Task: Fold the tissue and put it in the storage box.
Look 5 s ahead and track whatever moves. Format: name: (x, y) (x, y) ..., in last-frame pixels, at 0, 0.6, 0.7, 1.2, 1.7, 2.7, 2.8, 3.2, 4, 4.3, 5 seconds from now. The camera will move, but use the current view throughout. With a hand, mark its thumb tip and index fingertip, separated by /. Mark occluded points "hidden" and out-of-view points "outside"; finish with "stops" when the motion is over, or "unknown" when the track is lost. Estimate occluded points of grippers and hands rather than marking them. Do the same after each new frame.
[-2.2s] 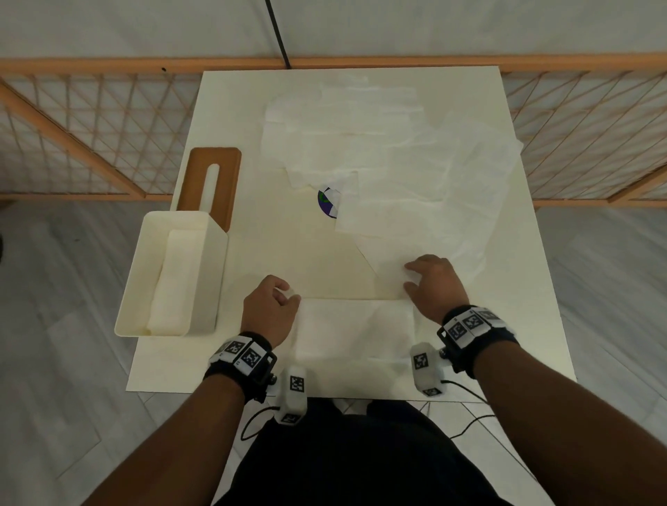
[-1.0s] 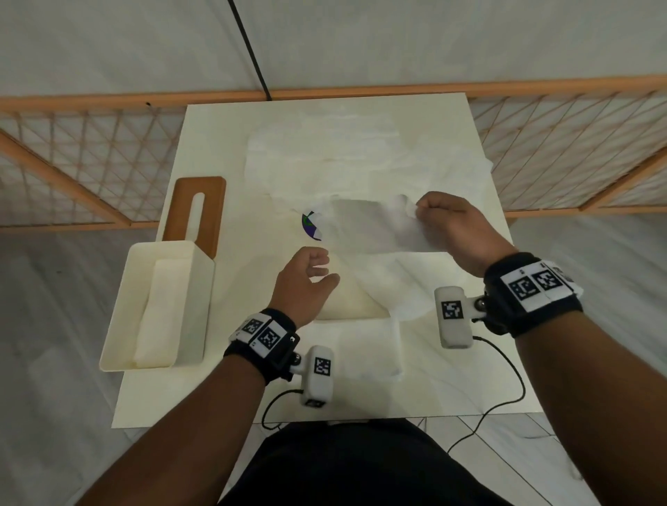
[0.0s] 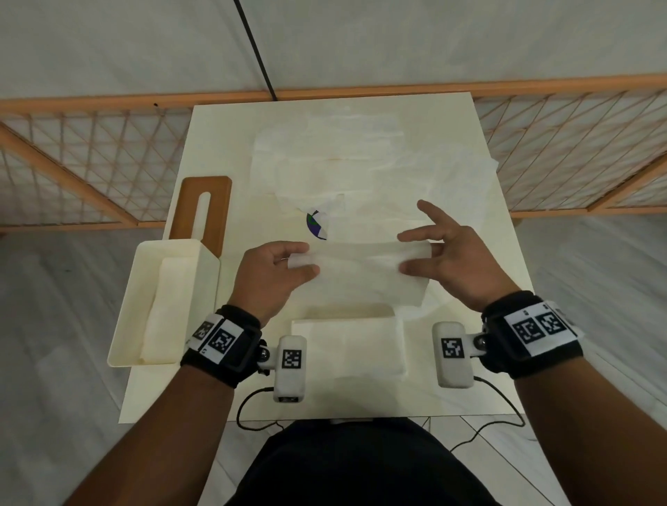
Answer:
white tissue sheet: (360, 273) (348, 279) (347, 279) (348, 279) (347, 322) (345, 350) stops
white tissue sheet: hidden hidden hidden hidden hidden (400, 278) (400, 278) (395, 267) (375, 263) (351, 287) (347, 285)
left hand: (316, 266)/(309, 247) (300, 267)/(292, 257) (299, 266)/(294, 254) (296, 269)/(293, 266) (288, 298)/(303, 301) (295, 326)/(296, 320) (297, 323)/(298, 318) (299, 319)/(302, 312) (317, 245)/(311, 221) (295, 254)/(298, 244) (302, 274)/(304, 269)
right hand: (399, 268)/(397, 239) (402, 252)/(396, 240) (402, 252)/(395, 242) (403, 260)/(409, 257) (392, 301)/(402, 290) (402, 307)/(404, 305) (389, 309)/(402, 300) (405, 291)/(406, 294) (430, 221)/(422, 218) (391, 278)/(399, 218) (395, 268)/(395, 263)

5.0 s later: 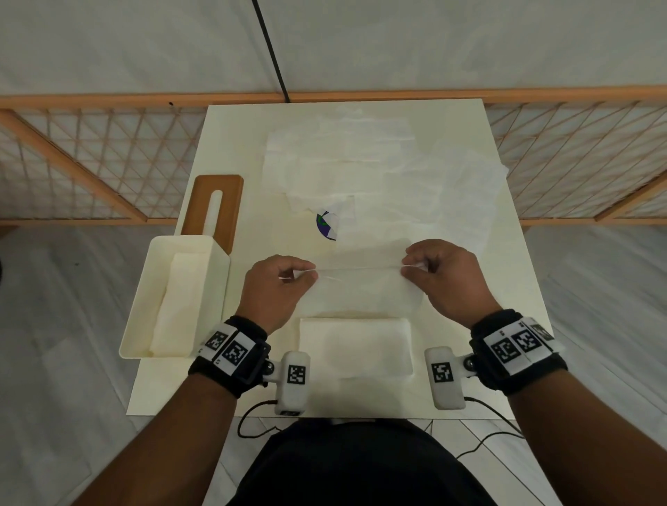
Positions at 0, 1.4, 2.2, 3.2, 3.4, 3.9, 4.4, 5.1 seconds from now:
white tissue sheet: (360, 284) (355, 344) (358, 344) (358, 344) (358, 344) (358, 344) (358, 344) hidden
white tissue sheet: hidden (401, 246) (390, 243) (396, 237) (379, 247) (367, 278) (362, 274) (356, 345)
left hand: (314, 271)/(316, 267) (311, 330)/(302, 332) (291, 308)/(286, 312) (351, 249)/(352, 233) (332, 233)/(331, 224) (329, 256)/(323, 247) (315, 262)/(316, 261) (308, 325)/(307, 324)
right hand: (406, 269)/(406, 263) (400, 334)/(405, 313) (409, 253)/(403, 256) (429, 206)/(432, 210) (430, 217)/(422, 222) (403, 268)/(404, 247) (406, 259)/(407, 259) (395, 327)/(397, 321)

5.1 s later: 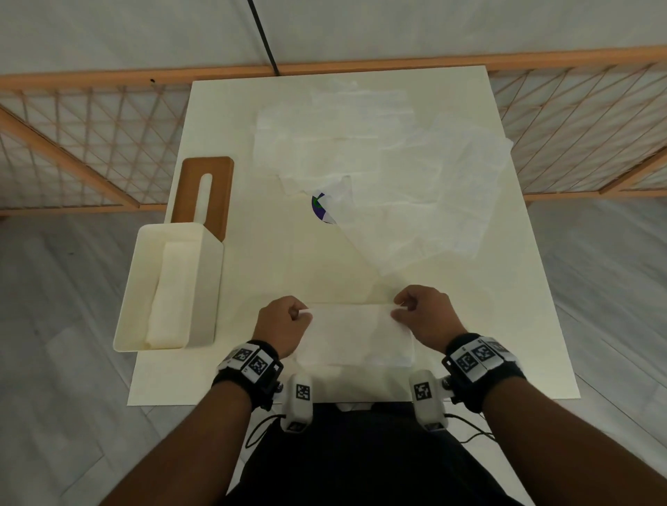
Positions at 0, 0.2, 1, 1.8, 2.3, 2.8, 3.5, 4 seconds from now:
white tissue sheet: (384, 232) (384, 232) (377, 225) (395, 220) (362, 272) (357, 265) (356, 315) (355, 334)
left hand: (306, 312)/(305, 311) (304, 312)/(303, 313) (284, 302)/(279, 305) (335, 230)/(340, 215) (312, 232)/(286, 209) (317, 259)/(313, 248) (306, 292)/(303, 290) (308, 314)/(303, 306)
right hand: (395, 311)/(397, 306) (396, 309)/(397, 303) (373, 249)/(374, 256) (440, 177)/(440, 182) (398, 259)/(398, 218) (400, 246)/(401, 236) (401, 289)/(403, 283) (397, 312)/(396, 303)

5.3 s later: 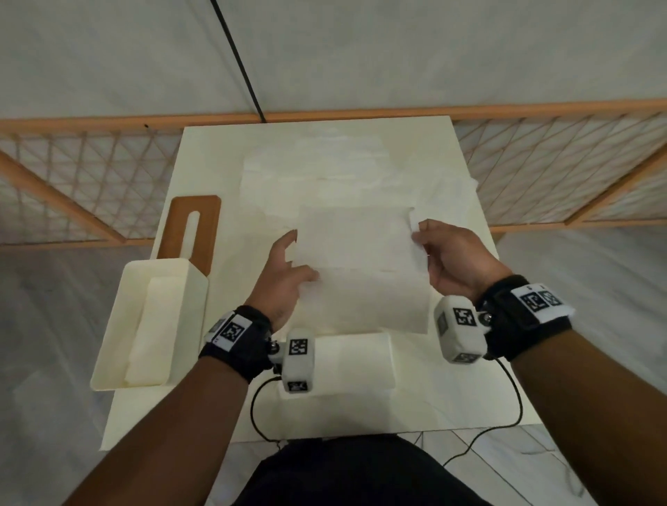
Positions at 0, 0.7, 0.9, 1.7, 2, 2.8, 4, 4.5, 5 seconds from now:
white tissue sheet: (363, 269) (345, 291) (344, 295) (337, 365) stops
pile of loose white tissues: (352, 185) (352, 185) (352, 185) (352, 185) (352, 185) (352, 185) hidden hidden (336, 198)
left hand: (315, 275)/(298, 233) (303, 284)/(306, 281) (302, 290)/(305, 285) (292, 349)/(291, 339) (286, 349)/(284, 338) unknown
right hand: (412, 238)/(419, 240) (381, 282)/(383, 264) (387, 286)/(384, 277) (381, 342)/(377, 333) (380, 341)/(376, 331) unknown

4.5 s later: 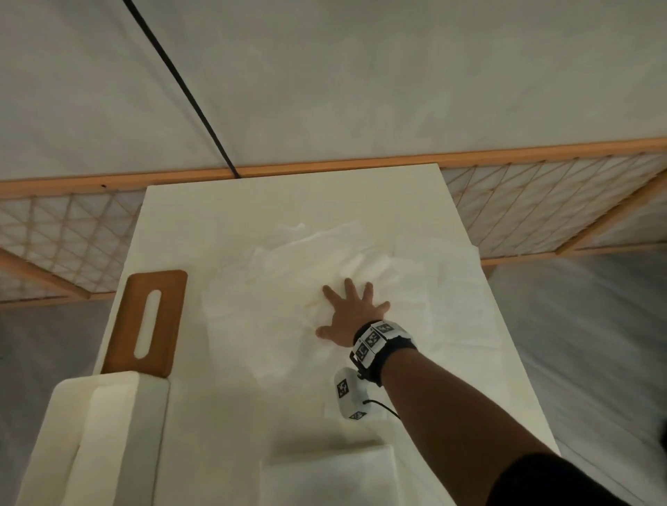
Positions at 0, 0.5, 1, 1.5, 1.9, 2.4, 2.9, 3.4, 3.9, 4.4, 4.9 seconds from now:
white tissue sheet: (453, 292) hidden hidden hidden hidden hidden hidden (346, 374) (343, 391) (321, 377) (326, 453)

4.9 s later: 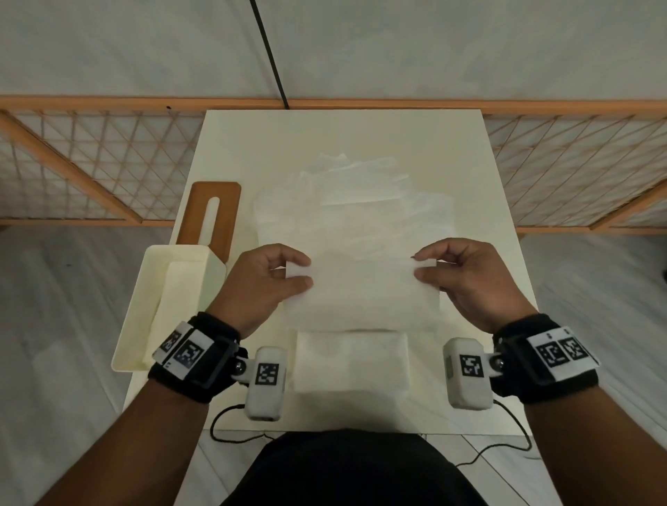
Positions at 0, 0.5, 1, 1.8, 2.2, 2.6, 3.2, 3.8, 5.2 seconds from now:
white tissue sheet: (361, 294) (349, 365) (350, 363) (350, 369) (350, 369) (350, 369) (350, 369) (350, 369) hidden
white tissue sheet: hidden hidden hidden (351, 234) (342, 234) (317, 279) (314, 296) (346, 324) (353, 362)
left hand: (309, 281)/(310, 267) (307, 357)/(307, 351) (308, 351)/(307, 349) (276, 353)/(278, 352) (299, 238)/(312, 263) (320, 266)/(325, 254) (285, 282)/(285, 267) (289, 309)/(298, 307) (311, 293)/(303, 290)
right hand: (417, 272)/(416, 260) (396, 346)/(393, 330) (400, 344)/(394, 331) (374, 227)/(370, 231) (363, 268)/(362, 274) (377, 267)/(385, 252) (350, 285)/(343, 274) (406, 298)/(399, 299) (392, 329)/(393, 324)

